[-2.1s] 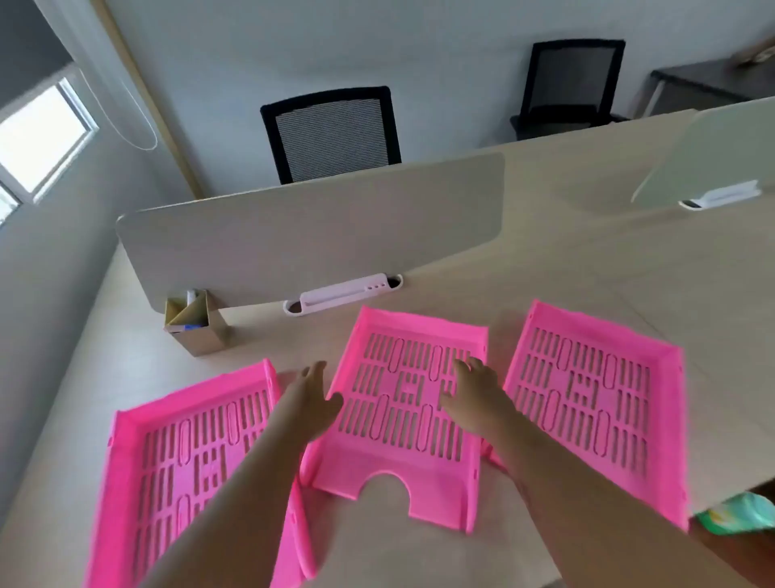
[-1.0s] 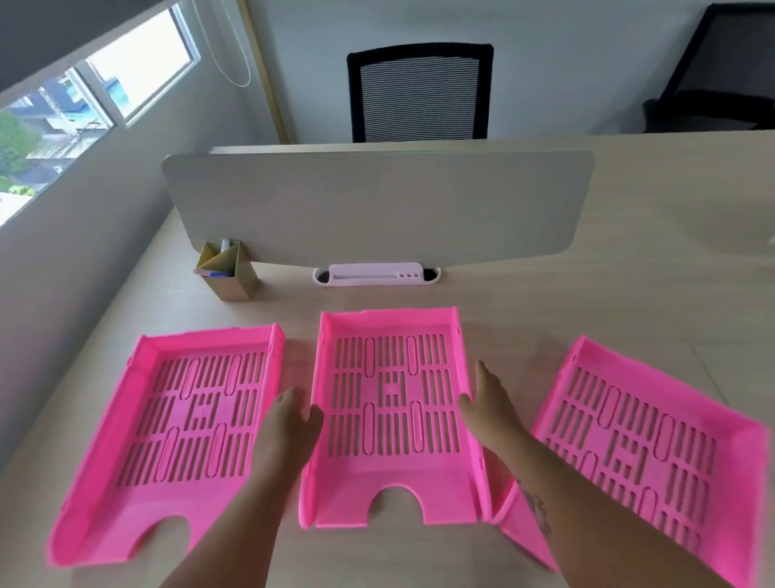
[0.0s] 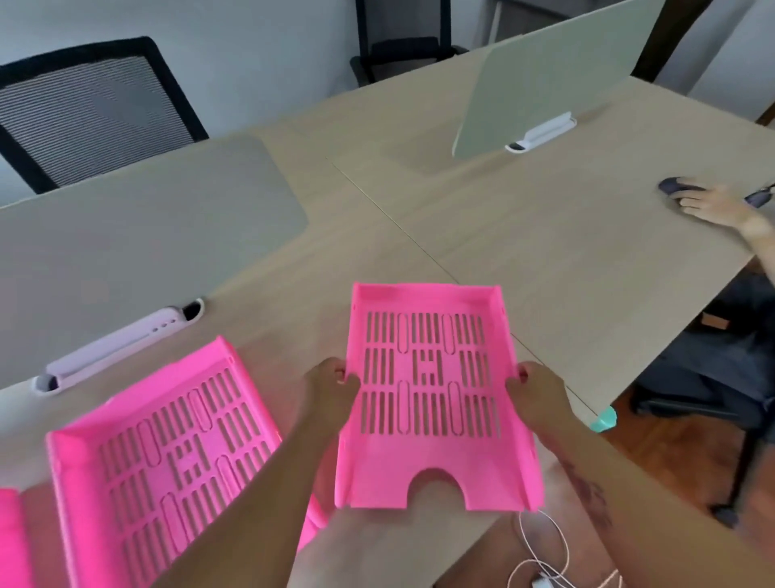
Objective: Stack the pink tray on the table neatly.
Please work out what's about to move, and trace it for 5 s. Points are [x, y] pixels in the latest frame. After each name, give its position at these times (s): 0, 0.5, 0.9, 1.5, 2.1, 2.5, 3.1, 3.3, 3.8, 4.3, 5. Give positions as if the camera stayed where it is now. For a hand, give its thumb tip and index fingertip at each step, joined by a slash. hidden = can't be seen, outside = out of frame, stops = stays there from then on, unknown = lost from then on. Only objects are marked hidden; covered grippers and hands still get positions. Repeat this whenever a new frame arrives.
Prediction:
pink plastic letter tray: [430, 388] [272, 401] [181, 477] [188, 467] [176, 472] stops
pink plastic letter tray: [10, 539] [10, 539] [10, 539] [10, 539] [10, 539] [10, 539] outside outside outside [87, 526] [99, 497]
left hand: [347, 377]/[350, 374] [137, 439]/[122, 464] [12, 571]/outside [22, 547]/[78, 554] outside/[75, 541] outside outside outside outside outside outside
right hand: [519, 384]/[520, 392] [346, 357]/[353, 365] [251, 409]/[244, 424] [244, 411]/[255, 412] [235, 411]/[259, 408] outside outside outside [11, 506]/[7, 484] [234, 464]/[215, 447] [224, 444]/[216, 418]

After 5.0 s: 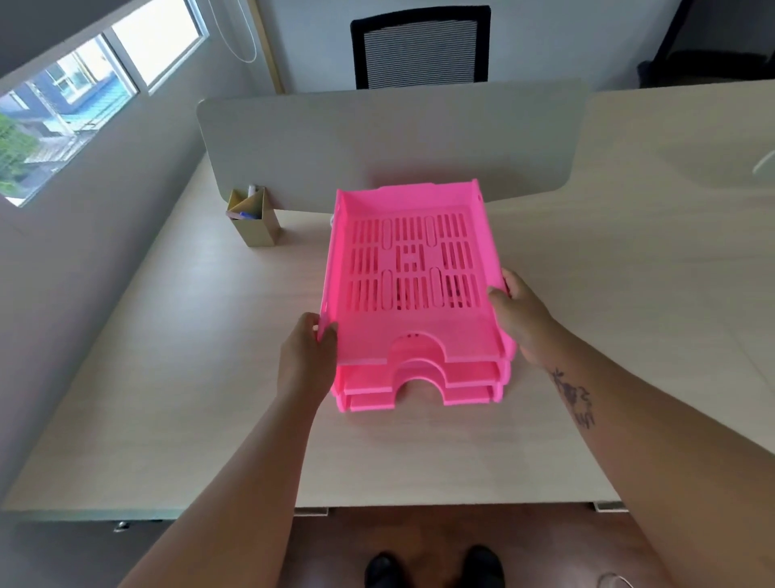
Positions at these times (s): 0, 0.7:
left hand: [326, 323]/[330, 325] [344, 348]/[346, 342]
right hand: [489, 286]/[480, 271] [486, 324]/[487, 309]

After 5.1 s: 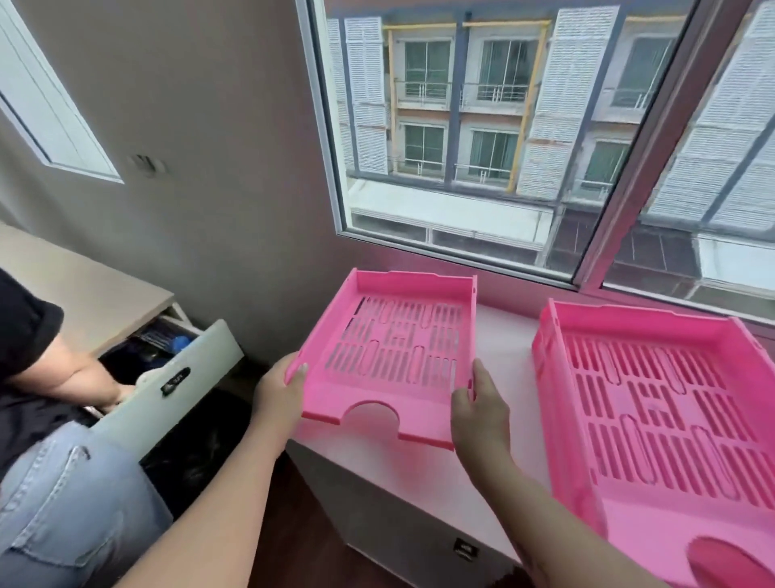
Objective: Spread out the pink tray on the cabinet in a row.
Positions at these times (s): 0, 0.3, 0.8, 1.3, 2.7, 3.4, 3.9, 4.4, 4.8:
pink plastic letter tray: [642, 455] [642, 455] [642, 455] [642, 455] [642, 455] [642, 455] [562, 408] [562, 394] [559, 395]
pink plastic letter tray: [656, 418] [656, 418] [656, 418] [669, 437] outside outside outside outside outside
left hand: [302, 368]/[305, 355] [295, 383]/[301, 370] [383, 310]/[376, 303] [595, 408]/[583, 395] [694, 397]/[695, 404] [735, 468]/[716, 414] [660, 476]/[634, 427] [661, 450]/[635, 404] [657, 448]/[628, 407]
right hand: [466, 393]/[459, 361] [443, 409]/[454, 372] [551, 323]/[545, 325] outside outside outside outside [772, 492]/outside [772, 485]/outside

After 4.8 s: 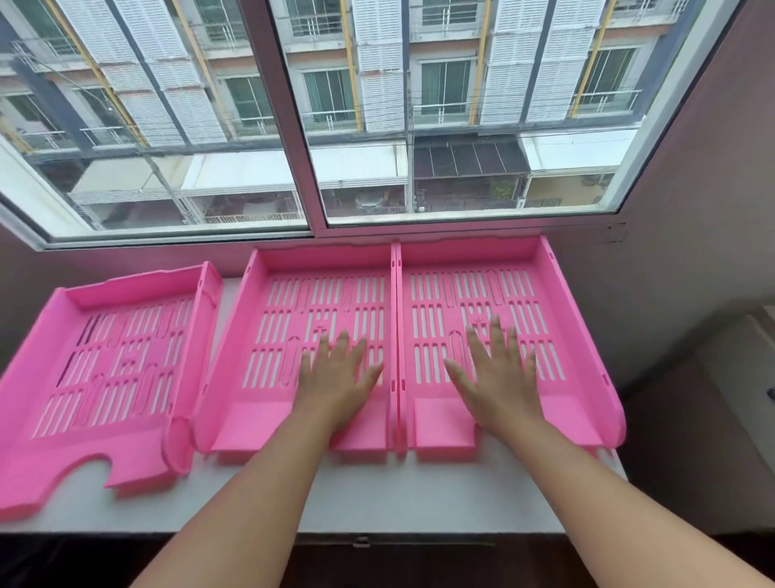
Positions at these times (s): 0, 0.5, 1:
pink plastic letter tray: [119, 376] [114, 376] [156, 346]
left hand: [378, 362]/[364, 331] [218, 396]/[176, 366] [218, 400]/[197, 356]
right hand: [450, 358]/[473, 322] [388, 397]/[406, 343] [389, 391]/[409, 349]

